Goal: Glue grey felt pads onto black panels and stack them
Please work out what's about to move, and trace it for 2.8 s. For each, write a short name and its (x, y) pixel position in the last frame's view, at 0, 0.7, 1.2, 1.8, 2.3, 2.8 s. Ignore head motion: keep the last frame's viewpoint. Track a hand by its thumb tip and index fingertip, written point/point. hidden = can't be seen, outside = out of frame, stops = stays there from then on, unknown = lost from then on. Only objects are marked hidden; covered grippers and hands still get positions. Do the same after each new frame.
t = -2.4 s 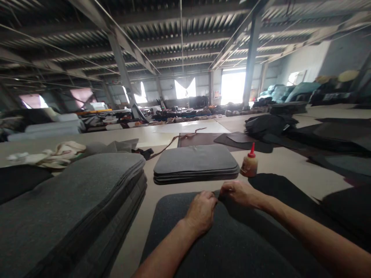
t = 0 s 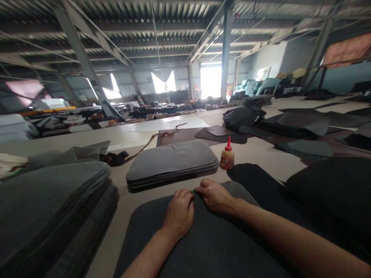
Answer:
grey felt pad with black backing: (203, 236) outside (194, 240) (165, 140) (171, 151) (174, 153)
left hand: (190, 201)/(195, 199) outside unknown
right hand: (205, 195)/(197, 195) outside unknown

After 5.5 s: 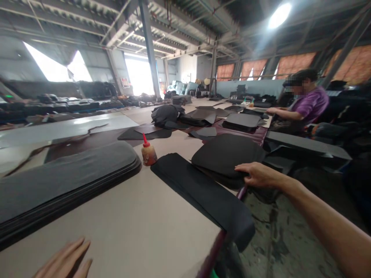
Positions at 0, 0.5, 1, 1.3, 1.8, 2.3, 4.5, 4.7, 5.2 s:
black rounded panel: (227, 154) (227, 151) (206, 164) outside outside outside (106, 271) stops
glue bottle with red nozzle: (148, 154) (148, 154) (148, 154) (148, 154) (148, 154) (148, 154) (63, 262) outside outside
right hand: (248, 178)/(233, 171) (243, 168)/(234, 165) (219, 180)/(206, 173) outside (165, 264)/(159, 262) (166, 258)/(155, 253) outside/(73, 240) outside outside/(39, 269)

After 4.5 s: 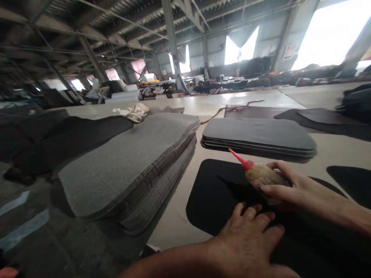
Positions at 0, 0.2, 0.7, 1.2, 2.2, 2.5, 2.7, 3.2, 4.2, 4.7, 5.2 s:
glue bottle with red nozzle: (264, 179) (253, 181) (247, 179) (241, 186) (223, 200) (223, 203) (222, 195) (224, 159) (354, 174) outside outside
left hand: outside/(287, 229) outside/(290, 227) outside/(286, 227) (304, 276)/(285, 229) outside/(289, 228) outside/(290, 228) outside/(284, 232) outside/(284, 231) (293, 266)/(280, 224) (251, 227)/(242, 189) (252, 227)/(239, 182)
right hand: (260, 185)/(261, 171) (253, 190)/(246, 176) (249, 189)/(247, 170) (242, 189)/(243, 173) (224, 206)/(224, 195) (225, 211)/(224, 200) (225, 203)/(224, 194) (224, 161)/(225, 157) (349, 177)/(349, 168) outside outside

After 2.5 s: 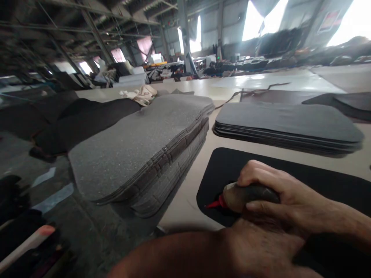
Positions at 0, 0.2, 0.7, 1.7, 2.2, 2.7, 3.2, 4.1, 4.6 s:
glue bottle with red nozzle: (245, 198) (244, 189) (244, 148) outside outside hidden hidden (249, 200) outside
left hand: outside/(322, 230) outside/(312, 233) outside/(312, 233) (321, 271)/(306, 224) (269, 223)/(260, 182) (271, 223)/(256, 174) (270, 214)/(256, 175) (252, 170)/(248, 164) (248, 150)/(248, 145)
right hand: (247, 206)/(246, 194) (247, 198)/(245, 188) (243, 150)/(245, 145) outside outside unknown

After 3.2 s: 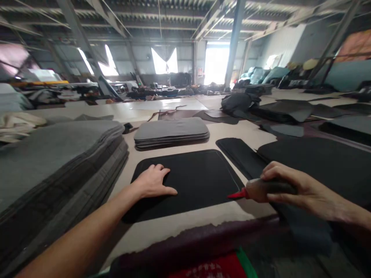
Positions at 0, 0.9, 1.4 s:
glue bottle with red nozzle: (264, 190) (151, 187) (212, 149)
left hand: (177, 190)/(170, 170) (164, 168)/(163, 165) (157, 154)/(159, 151)
right hand: (267, 193)/(265, 184) (156, 189)/(150, 181) (218, 141)/(215, 142)

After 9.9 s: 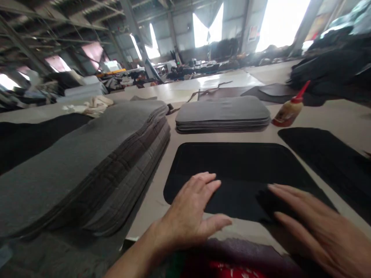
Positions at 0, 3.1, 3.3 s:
glue bottle with red nozzle: (288, 111) (216, 174) (205, 178)
long dark fabric strip: (243, 199) (232, 200) (232, 200)
left hand: (224, 220)/(219, 186) (178, 205)/(160, 173) (176, 201)/(162, 173)
right hand: (275, 222)/(261, 194) (218, 179)/(213, 165) (204, 183)/(202, 170)

